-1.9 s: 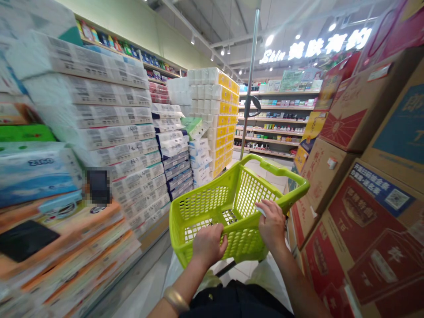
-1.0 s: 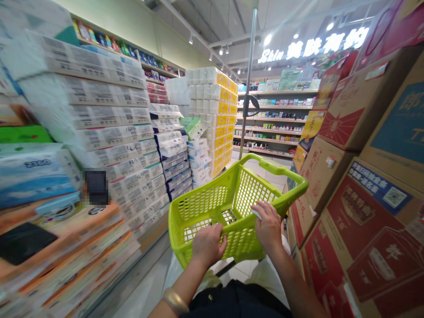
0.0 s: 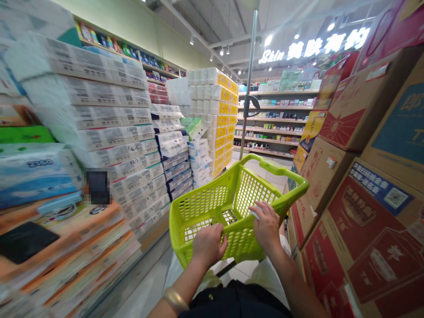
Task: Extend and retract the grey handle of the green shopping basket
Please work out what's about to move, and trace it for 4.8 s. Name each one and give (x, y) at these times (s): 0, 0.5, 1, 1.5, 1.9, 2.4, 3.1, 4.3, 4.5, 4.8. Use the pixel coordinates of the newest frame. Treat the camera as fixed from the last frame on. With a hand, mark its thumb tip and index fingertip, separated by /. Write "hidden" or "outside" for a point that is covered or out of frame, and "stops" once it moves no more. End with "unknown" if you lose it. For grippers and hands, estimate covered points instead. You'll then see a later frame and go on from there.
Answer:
green plastic shopping cart: (231, 209) (231, 210) (230, 209) (230, 208) (232, 206) (232, 202) (232, 201) (223, 210) (219, 214) (218, 215)
white wipe: (254, 213) (258, 212) (253, 215) (270, 204) (291, 196) (274, 197) (293, 200) (282, 209) (269, 218) (287, 209)
left hand: (223, 236)/(222, 235) (223, 236)/(222, 235) (223, 236)/(222, 235) (217, 221)/(213, 227) (216, 212)/(211, 219) (214, 198)/(214, 196) (250, 215)/(250, 205) (254, 221)/(250, 217) (255, 225)/(250, 222) (255, 224)/(250, 221)
right hand: (258, 218)/(248, 210) (262, 217)/(252, 207) (257, 221)/(245, 212) (274, 207)/(264, 200) (294, 201)/(286, 192) (276, 198)/(268, 193) (292, 201)/(286, 192) (282, 207)/(275, 198) (269, 216)/(260, 207) (284, 206)/(279, 198)

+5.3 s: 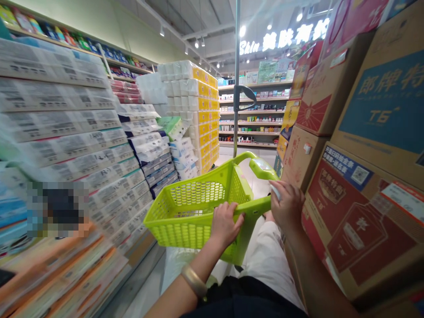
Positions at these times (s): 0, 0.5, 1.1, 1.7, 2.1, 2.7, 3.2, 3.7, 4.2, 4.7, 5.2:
white wipe: (275, 192) (271, 193) (254, 203) (253, 202) (258, 199) (256, 201) (255, 201) (256, 200) (256, 200) (263, 197) (262, 198)
right hand: (273, 191)/(267, 183) (269, 192)/(264, 185) (255, 201)/(247, 195) (254, 199)/(247, 194) (258, 197)/(251, 191) (256, 197)/(249, 193) (256, 198)/(249, 192) (256, 197)/(250, 192) (256, 197)/(250, 192) (261, 195)/(256, 189) (261, 196)/(255, 189)

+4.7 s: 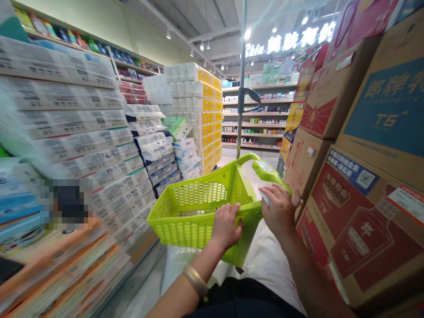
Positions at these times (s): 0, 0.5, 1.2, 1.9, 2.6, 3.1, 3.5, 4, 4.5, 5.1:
green plastic shopping cart: (213, 211) (213, 212) (213, 212) (213, 211) (213, 211) (212, 211) (213, 211) (220, 206) (227, 198) (224, 194)
white wipe: (265, 199) (264, 199) (259, 202) (265, 200) (272, 200) (260, 205) (274, 197) (279, 193) (278, 197) (250, 204)
left hand: (239, 220)/(239, 207) (238, 220)/(240, 207) (239, 220)/(239, 206) (237, 221)/(240, 207) (237, 221)/(240, 207) (238, 222)/(240, 206) (239, 224)/(241, 207) (243, 214)/(243, 205) (244, 202)/(242, 204) (221, 188)/(220, 198)
right hand: (264, 196)/(259, 190) (264, 197)/(258, 191) (258, 201)/(251, 194) (264, 199)/(258, 192) (270, 198)/(264, 191) (259, 203)/(252, 195) (272, 195)/(266, 188) (275, 191)/(271, 186) (274, 195)/(270, 189) (247, 203)/(242, 196)

